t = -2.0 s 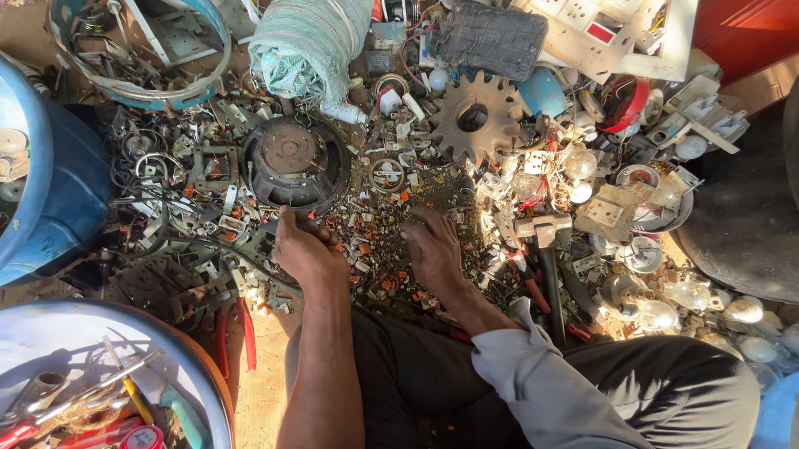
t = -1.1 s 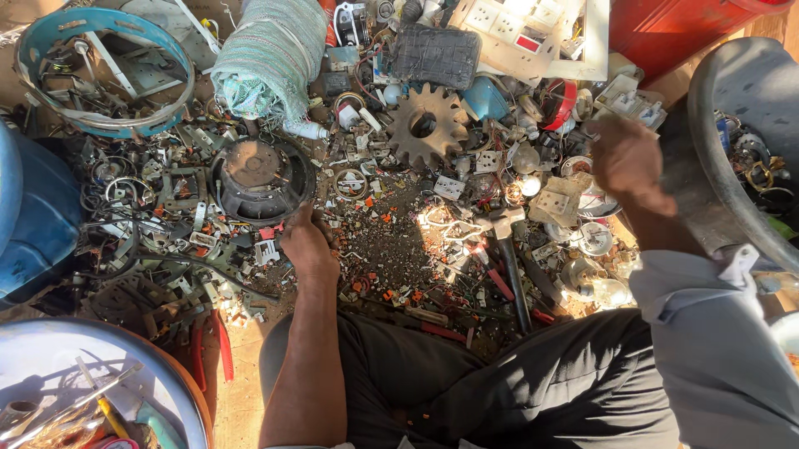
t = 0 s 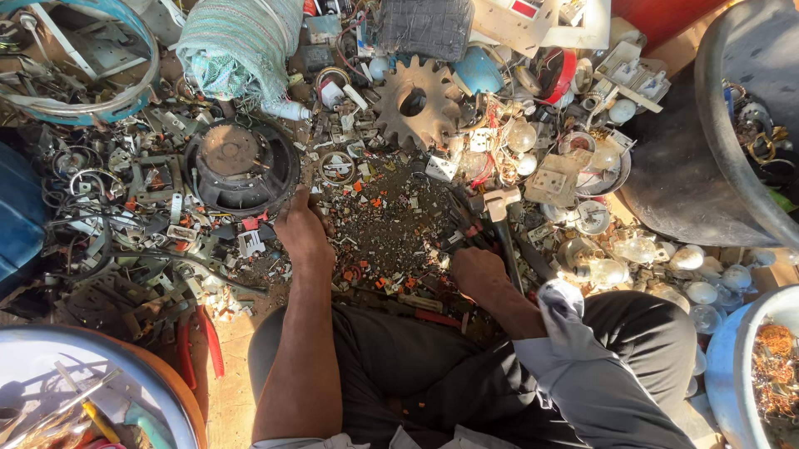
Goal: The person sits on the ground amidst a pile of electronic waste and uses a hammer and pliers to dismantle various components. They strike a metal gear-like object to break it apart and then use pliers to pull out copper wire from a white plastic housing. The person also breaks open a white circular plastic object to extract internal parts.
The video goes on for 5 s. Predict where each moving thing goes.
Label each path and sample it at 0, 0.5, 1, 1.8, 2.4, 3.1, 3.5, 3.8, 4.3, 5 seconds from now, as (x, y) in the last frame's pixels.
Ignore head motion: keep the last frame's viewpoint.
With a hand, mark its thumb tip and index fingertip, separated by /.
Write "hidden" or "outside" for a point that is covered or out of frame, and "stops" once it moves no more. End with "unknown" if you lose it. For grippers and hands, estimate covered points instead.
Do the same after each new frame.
black-handled hammer: (506, 243) (507, 238) (522, 251) (522, 251) (528, 248) (519, 248) stops
red-handled wire cutters: (471, 228) (481, 234) (499, 228) stops
flat dark metal blade: hidden hidden (448, 296) (415, 260) (450, 296) (450, 296) (450, 296) hidden hidden hidden
reddish-brown-handled screwdriver: hidden hidden (483, 242) (483, 242) hidden hidden hidden hidden (464, 230) (422, 215)
left hand: (303, 191)/(317, 203) (303, 193)/(317, 207) (309, 192)/(323, 205) (310, 195)/(323, 206) (365, 192)/(372, 208) (355, 193)/(365, 209) (356, 196)/(360, 210) (353, 192)/(358, 212) (329, 189)/(337, 204) (244, 196)/(260, 206)
right hand: (460, 271)/(464, 277) (474, 241)/(502, 242) (464, 294)/(481, 268) (427, 273)/(432, 261) (544, 305)/(542, 296) (489, 269)/(495, 253) (471, 264)/(477, 255) (426, 236)/(465, 230) (394, 215)/(426, 192) (325, 205)/(338, 174)

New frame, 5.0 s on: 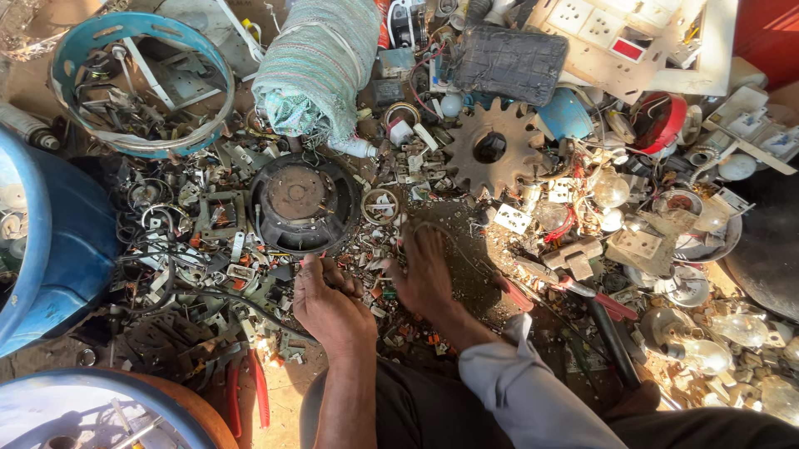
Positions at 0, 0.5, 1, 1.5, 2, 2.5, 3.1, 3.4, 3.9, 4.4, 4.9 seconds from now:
red-handled pliers: (491, 396) (491, 396) (491, 396) (491, 396) (491, 396) (491, 396) (509, 403) (503, 362) (457, 308) (381, 278) (376, 270)
wooden-handled screwdriver: (483, 380) (483, 380) (483, 380) (483, 380) (483, 380) hidden hidden hidden (439, 305) (367, 283) (361, 280)
flat dark metal blade: hidden hidden hidden hidden hidden (549, 346) (534, 333) (550, 341) hidden hidden hidden
reddish-brown-handled screwdriver: (512, 291) (512, 291) (512, 291) (494, 295) (549, 334) stops
left hand: (310, 257)/(325, 270) (226, 299)/(254, 308) (239, 292)/(263, 310) (353, 251)/(361, 287) (367, 253)/(372, 282) (466, 370)/(462, 364) (475, 374)/(464, 370) (485, 349)/(456, 348) (440, 308)/(410, 297) (372, 263)/(360, 260) (372, 258)/(362, 255)
right hand: (386, 258)/(402, 224) (394, 292)/(421, 255) (308, 324)/(306, 277) (501, 303)/(505, 291) (497, 359)/(504, 349) (554, 366)/(564, 354) (536, 351)/(547, 344) (570, 350)/(565, 343) (532, 377)/(527, 376) (426, 338)/(423, 330) (425, 321)/(418, 311)

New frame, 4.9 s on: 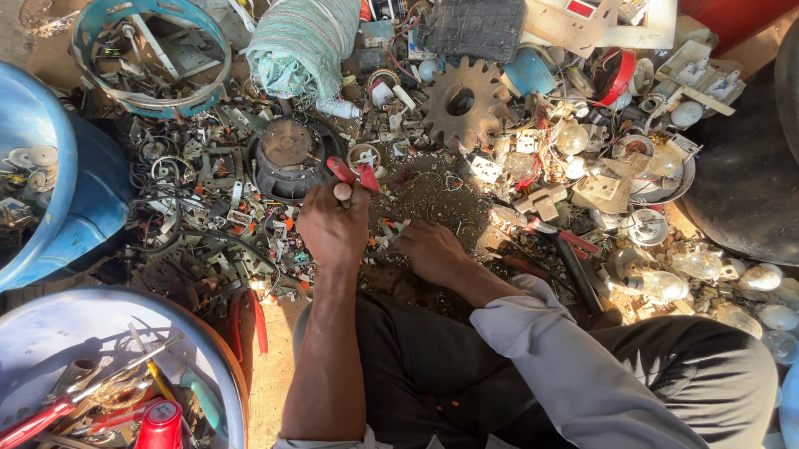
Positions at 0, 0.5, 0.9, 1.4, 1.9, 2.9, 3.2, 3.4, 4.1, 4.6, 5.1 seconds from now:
red-handled pliers: (352, 176) (397, 180) (421, 190) (403, 180) (339, 176) (321, 165) (315, 175) (295, 180) (273, 175) (272, 176) (277, 169)
wooden-handled screwdriver: (342, 192) (379, 195) (402, 206) (388, 200) (328, 197) (313, 185) (309, 194) (289, 199) (268, 195) (267, 194) (274, 189)
white plastic ring: (363, 158) (363, 158) (363, 158) (363, 158) (363, 158) (363, 158) (363, 158) (363, 158) (355, 204) (331, 172) (353, 202)
left hand: (353, 183)/(345, 182) (387, 187)/(380, 188) (410, 197)/(401, 198) (401, 194)/(392, 198) (344, 185)/(346, 197) (322, 179)/(328, 185) (318, 176)/(322, 179) (307, 174)/(301, 174) (282, 173)/(293, 190) (278, 176)/(288, 189) (288, 171)/(294, 188)
right hand: (409, 257)/(403, 249) (509, 309)/(502, 303) (411, 300)/(398, 288) (482, 331)/(478, 328) (390, 287)/(390, 281) (445, 221)/(448, 224) (349, 242)/(353, 238) (332, 248)/(332, 243) (380, 238)/(382, 239) (375, 210)/(376, 206) (380, 228)/(379, 221)

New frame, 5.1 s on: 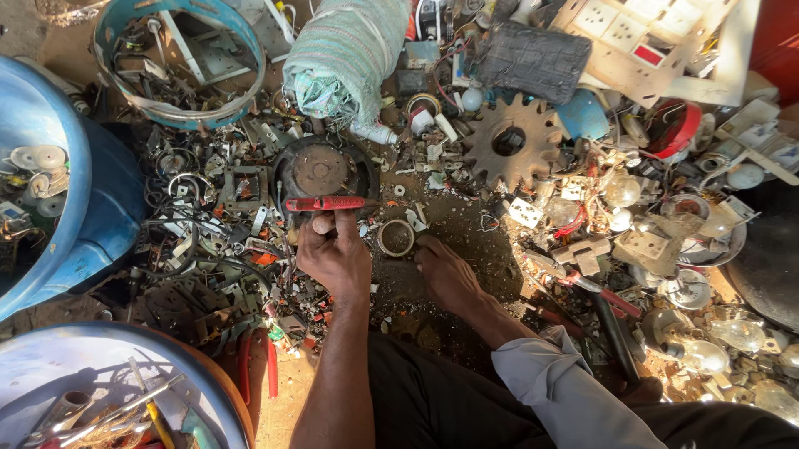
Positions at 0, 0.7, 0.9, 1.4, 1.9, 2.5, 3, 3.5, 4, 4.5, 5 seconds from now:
large metal gear: (513, 142) (513, 142) (513, 142) (513, 142) (513, 142) (513, 142) (513, 142) (513, 142) (537, 148) (492, 220) (489, 240)
red-handled pliers: (327, 203) (404, 198) (460, 221) (529, 288) (605, 275) (630, 288) (648, 293) stops
wooden-handled screwdriver: (322, 224) (389, 213) (446, 232) (515, 295) hidden hidden hidden hidden hidden hidden hidden
white plastic ring: (396, 238) (643, 183) (697, 170) stops
flat dark metal blade: hidden hidden hidden (578, 262) (679, 246) hidden hidden hidden hidden hidden hidden
small bunch of wire and metal bits: hidden hidden hidden hidden hidden (538, 317) (575, 334) (531, 350) (513, 357) (556, 320) (567, 310)
left hand: (338, 205)/(341, 222) (400, 208)/(396, 223) (453, 232)/(443, 248) (528, 290)/(514, 293) (604, 284)/(595, 289) (515, 279)/(549, 289) (608, 356)/(589, 342) (552, 179)/(539, 175) (585, 135)/(559, 102) (523, 271)/(491, 251) (533, 298)/(509, 251)
right hand: (419, 266)/(419, 259) (632, 230)/(630, 228) (638, 272)/(633, 276) (590, 284)/(591, 269) (697, 271)/(698, 252) (641, 293)/(646, 291) (562, 314)/(548, 327) (521, 314)/(516, 330) (501, 326)/(498, 342) (571, 288)/(558, 297) (588, 271)/(573, 275)

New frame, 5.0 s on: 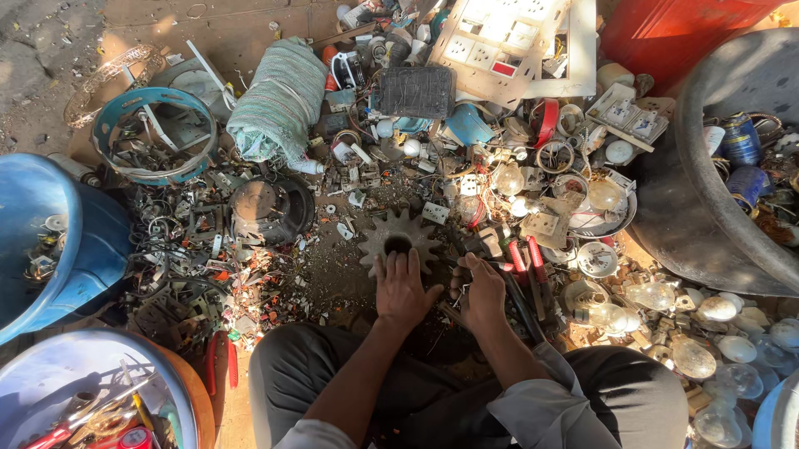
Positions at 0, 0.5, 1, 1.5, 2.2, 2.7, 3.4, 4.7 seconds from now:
small bunch of wire and metal bits: (459, 294) (442, 274) (424, 311) (426, 316) (438, 315) (433, 307) (438, 312) (433, 302)
left hand: (436, 289)/(409, 251) (424, 293)/(410, 265) (400, 282)/(414, 288) (398, 282)/(412, 291) (421, 313)/(419, 302) (424, 311)/(424, 300) (426, 304)/(431, 313) (422, 286)/(426, 317)
right hand: (471, 257)/(461, 263) (465, 254)/(446, 254) (424, 306)/(416, 297) (433, 285)/(424, 286) (457, 297)/(453, 288) (443, 304)/(442, 304) (443, 310)/(440, 310) (439, 301)/(436, 302)

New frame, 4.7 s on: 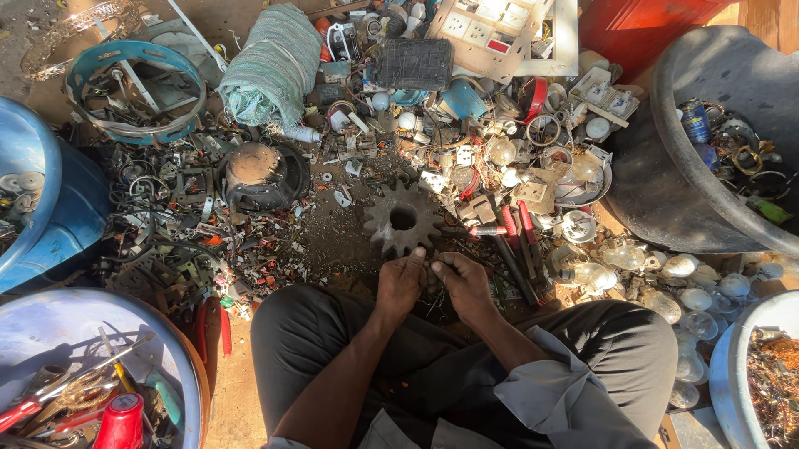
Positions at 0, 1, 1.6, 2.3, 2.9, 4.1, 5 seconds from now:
small bunch of wire and metal bits: (429, 266) (432, 267) (432, 273) (431, 268) (418, 297) (413, 282) (423, 269)
left hand: (420, 250)/(424, 280) (422, 257)/(426, 259) (420, 262)/(427, 265) (415, 251)/(417, 265) (235, 186)/(235, 186) (401, 266)/(409, 259) (416, 265)/(415, 263)
right hand: (435, 265)/(432, 267) (438, 262)/(433, 263) (441, 260)/(434, 260) (432, 265)/(429, 262) (409, 293)/(408, 289) (421, 283)/(420, 267) (427, 269)/(425, 267)

